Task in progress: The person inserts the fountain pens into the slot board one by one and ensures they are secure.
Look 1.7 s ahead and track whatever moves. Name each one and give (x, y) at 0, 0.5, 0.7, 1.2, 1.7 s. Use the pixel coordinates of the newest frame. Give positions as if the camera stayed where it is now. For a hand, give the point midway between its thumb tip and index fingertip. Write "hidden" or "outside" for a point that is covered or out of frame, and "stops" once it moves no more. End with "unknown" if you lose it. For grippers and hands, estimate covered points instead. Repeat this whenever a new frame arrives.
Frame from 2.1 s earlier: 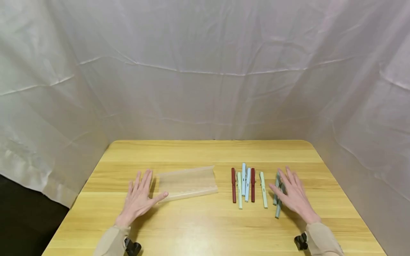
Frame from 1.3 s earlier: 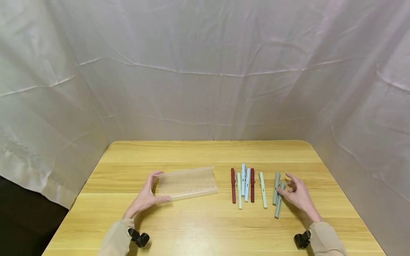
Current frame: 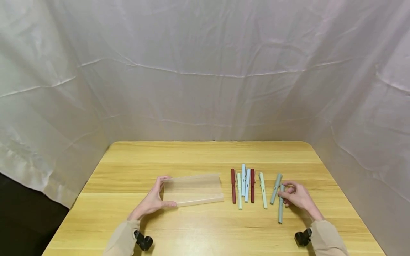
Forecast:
grey-green fountain pen: (281, 203) (281, 204) (281, 204) (280, 197) (274, 189)
right hand: (281, 189) (282, 190) (282, 189) (279, 179) (277, 173)

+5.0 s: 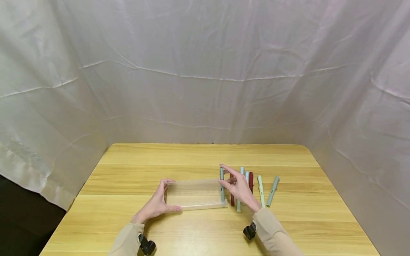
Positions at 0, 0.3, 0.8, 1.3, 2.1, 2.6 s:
right hand: (221, 173) (222, 173) (222, 173) (221, 173) (229, 176) (240, 179)

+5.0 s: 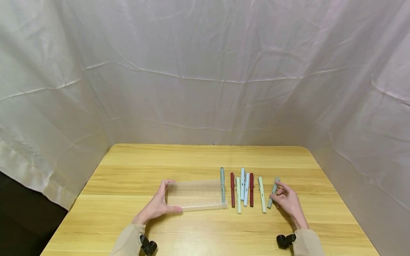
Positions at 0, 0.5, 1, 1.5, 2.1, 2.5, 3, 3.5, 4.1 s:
grey-green fountain pen: (274, 193) (273, 192) (273, 192) (273, 192) (274, 194) (275, 193) (269, 191) (261, 190) (248, 188)
right hand: (274, 189) (275, 186) (275, 181) (275, 182) (276, 181) (276, 179) (273, 178) (263, 176) (252, 173)

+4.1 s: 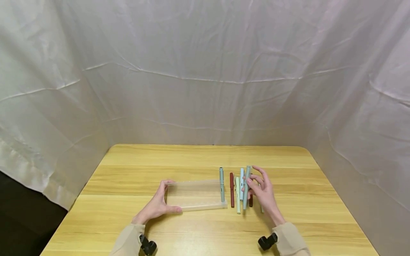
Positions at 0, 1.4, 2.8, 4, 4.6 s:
grey-green fountain pen: (247, 188) (224, 185) (218, 187) stops
right hand: (251, 173) (228, 175) (217, 178) stops

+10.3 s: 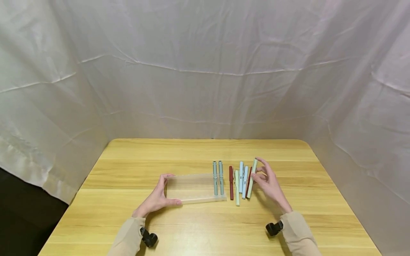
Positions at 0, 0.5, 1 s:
pale green fountain pen: (252, 178) (245, 175) (234, 175)
right hand: (255, 166) (248, 163) (237, 163)

